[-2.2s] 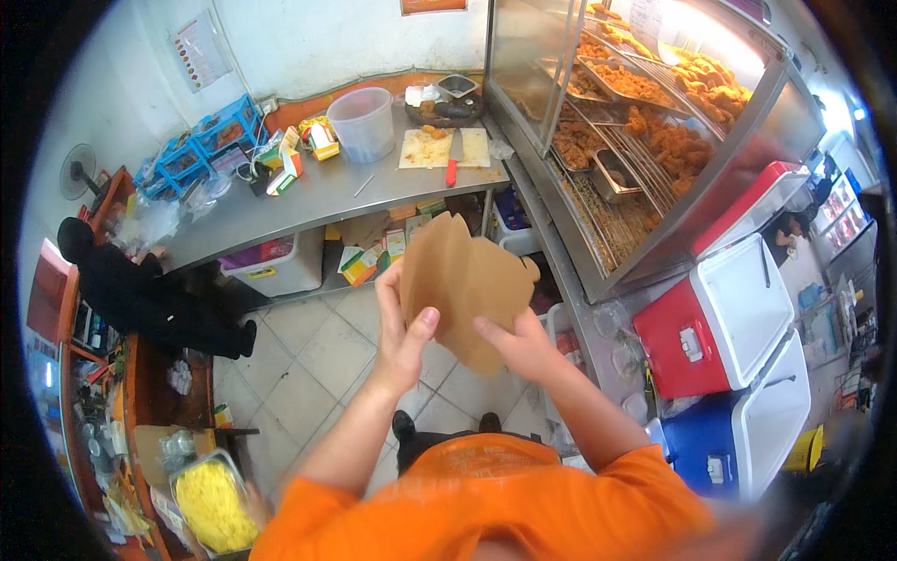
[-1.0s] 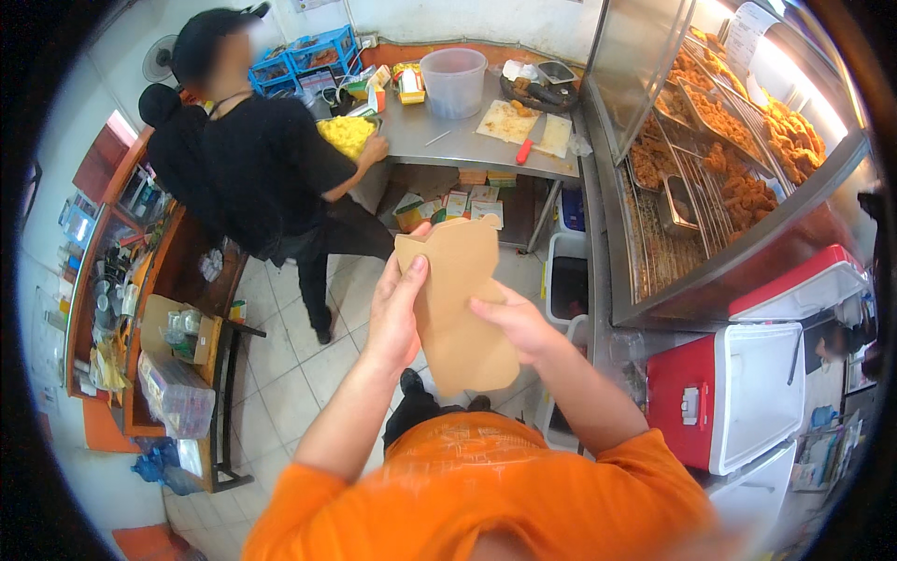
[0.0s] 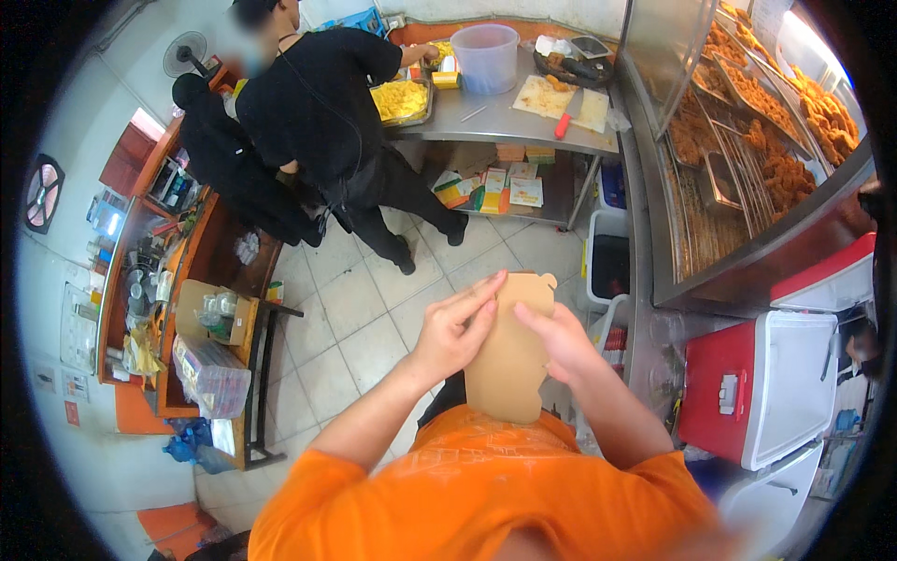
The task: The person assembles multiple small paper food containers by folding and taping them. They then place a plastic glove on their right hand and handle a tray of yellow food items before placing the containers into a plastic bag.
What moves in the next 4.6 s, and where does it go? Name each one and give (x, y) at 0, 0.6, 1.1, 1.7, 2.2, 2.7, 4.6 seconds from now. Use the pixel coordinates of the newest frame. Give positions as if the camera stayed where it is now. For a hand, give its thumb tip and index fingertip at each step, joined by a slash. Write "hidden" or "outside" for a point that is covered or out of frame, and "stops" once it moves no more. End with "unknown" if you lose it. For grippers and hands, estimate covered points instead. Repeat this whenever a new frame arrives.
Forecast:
brown paper food box: (510, 345) (464, 310) (415, 253) (370, 223) (384, 267) (405, 265) (376, 430)
left hand: (490, 305)/(500, 275) (440, 280)/(443, 237) (399, 253)/(397, 226) (344, 215)/(345, 214) (367, 268)/(356, 260) (394, 260)/(388, 232) (354, 446)/(338, 435)
right hand: (519, 307)/(504, 301) (471, 285)/(464, 268) (414, 289)/(421, 250) (393, 167)/(370, 187) (370, 267)/(373, 258) (404, 261)/(404, 255) (366, 425)/(368, 422)

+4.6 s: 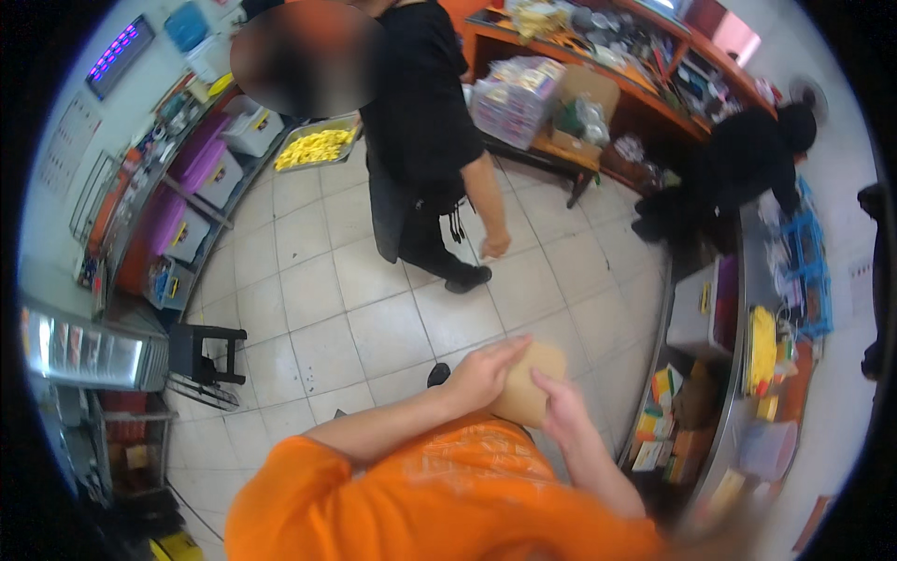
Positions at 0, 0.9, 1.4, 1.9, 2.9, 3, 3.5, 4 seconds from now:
brown paper food box: (530, 383) (514, 393) (552, 398) (659, 447) (738, 454) (738, 454) (713, 446) (740, 452)
left hand: (516, 358)/(528, 338) (494, 364)/(507, 327) (578, 378)/(563, 369) (706, 439)/(702, 435) (767, 441)/(774, 434) (768, 440)/(777, 436) (725, 435)/(756, 437) (730, 453)/(754, 434)
right hand: (536, 371)/(527, 360) (513, 367)/(509, 362) (557, 444)/(562, 419) (685, 468)/(687, 448) (769, 454)/(765, 450) (768, 453)/(763, 450) (742, 446)/(735, 438) (740, 480)/(744, 482)

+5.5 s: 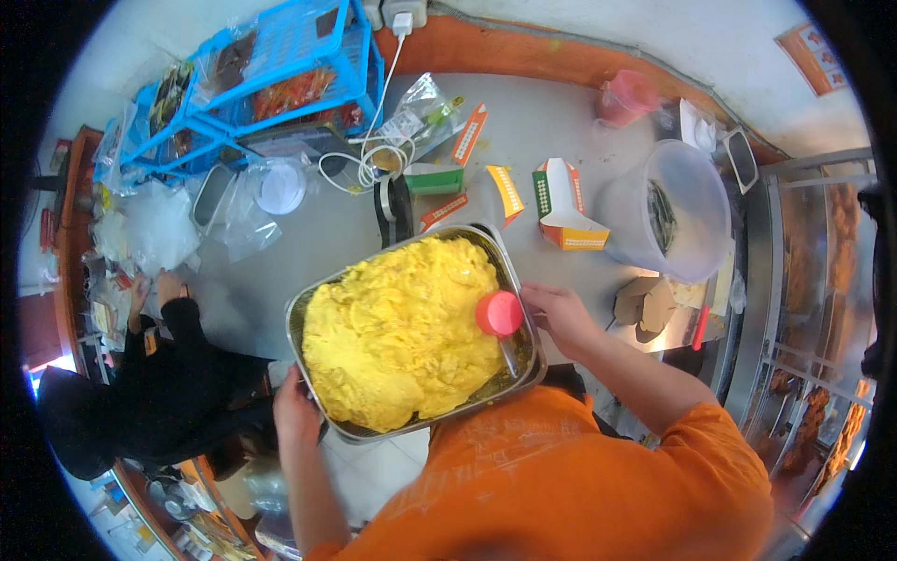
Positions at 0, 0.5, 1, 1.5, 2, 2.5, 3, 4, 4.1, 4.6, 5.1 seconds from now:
metal tray of yellow scrambled egg: (411, 331) (546, 117) (568, 70) (519, 87) (519, 149) (514, 95) (518, 114) (539, 112) stops
left hand: (290, 367)/(307, 358) (346, 105)/(370, 105) (451, 37)/(462, 44) (414, 67)/(426, 73) (406, 139)/(416, 142) (419, 74)/(427, 78) (432, 93)/(440, 100) (461, 272)/(469, 234) (476, 275)/(490, 247) (655, 387)/(662, 389) (744, 385)/(743, 386)
right hand: (526, 288)/(510, 288) (705, 116)/(681, 129) (695, 83)/(674, 102) (624, 82)/(613, 106) (616, 123)/(608, 171) (605, 82)/(594, 113) (593, 104)/(587, 130) (541, 313)/(550, 291) (544, 363)/(549, 360) (576, 415)/(581, 405) (554, 458)/(546, 454)

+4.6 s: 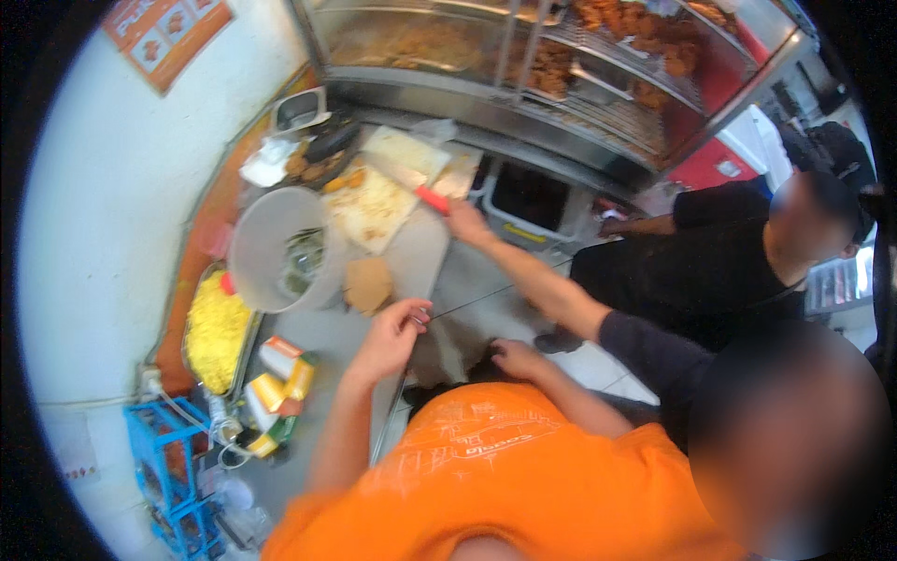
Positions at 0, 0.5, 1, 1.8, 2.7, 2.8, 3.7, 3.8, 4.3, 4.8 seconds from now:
clear plastic glove: hidden hidden hidden hidden hidden hidden (753, 223) (767, 242) (690, 382) (686, 413)
left hand: (414, 321)/(427, 307) (498, 163)/(505, 161) (545, 209)/(550, 207) (458, 255)/(452, 257) (705, 226)/(703, 225) (714, 227)/(712, 227) (762, 226)/(764, 227) (765, 242)/(768, 246) (696, 369)/(705, 385) (695, 413)/(689, 412)
right hand: (492, 360)/(492, 346) (561, 375)/(558, 378) (487, 446)/(489, 448) (522, 422)/(520, 426) (601, 423)/(595, 421) (576, 414)/(571, 411) (578, 391)/(575, 394) (621, 386)/(623, 392) (677, 380)/(681, 394) (680, 429)/(692, 450)

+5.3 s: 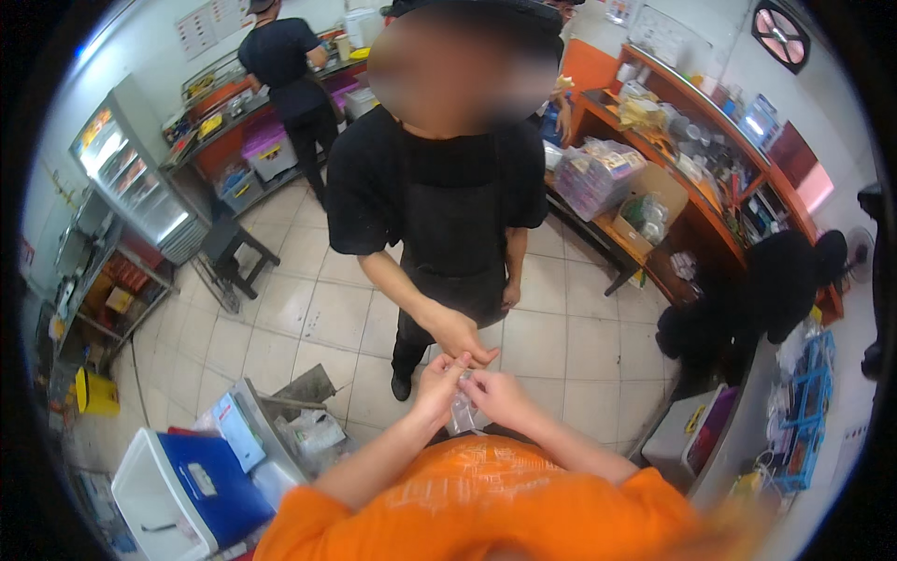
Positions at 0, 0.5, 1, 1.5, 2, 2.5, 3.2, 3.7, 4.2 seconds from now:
clear plastic glove: (464, 405) (463, 386) (480, 349) (428, 269) (426, 365) (525, 327) (487, 400) (496, 462) (489, 513)
left hand: (465, 356)/(459, 361) (465, 383)/(466, 368) (448, 349)/(444, 343) (404, 299)/(400, 298) (370, 475)/(365, 469) (548, 374)/(551, 368) (532, 399)/(527, 401) (527, 458)/(525, 460) (515, 508)/(516, 508)
right hand: (462, 385)/(473, 392) (479, 369)/(475, 376) (495, 344)/(516, 328) (468, 270)/(476, 271) (548, 401)/(526, 401) (615, 270)/(609, 279) (497, 387)/(493, 397) (483, 448)/(484, 470) (474, 502)/(477, 515)

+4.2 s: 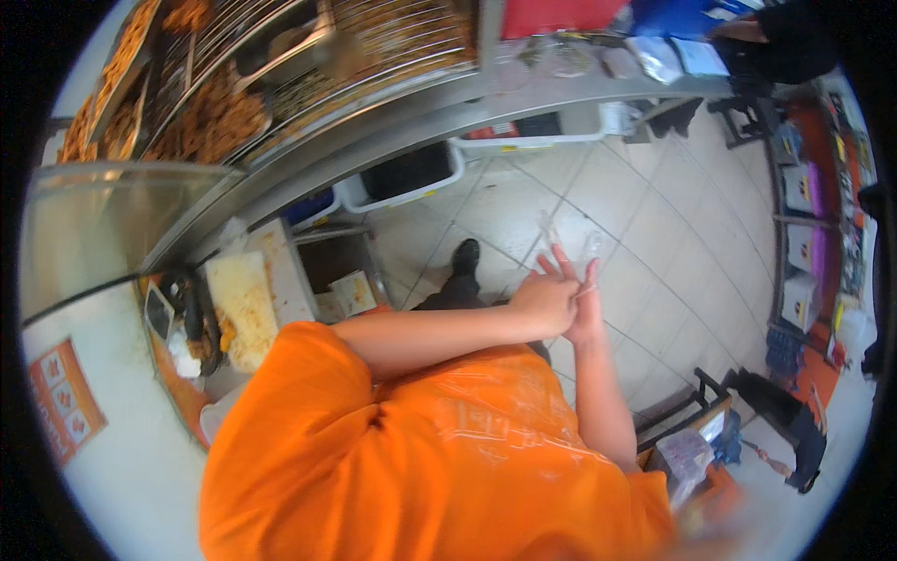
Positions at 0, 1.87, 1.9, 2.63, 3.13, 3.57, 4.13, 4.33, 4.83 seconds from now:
clear plastic glove: (569, 266) (511, 311) (517, 304) hidden hidden hidden hidden hidden hidden
left hand: (573, 302)/(567, 302) (536, 346)/(531, 343) (545, 335)/(540, 331) unknown
right hand: (597, 259)/(555, 248) (522, 298)/(502, 294) (525, 284)/(506, 280) unknown

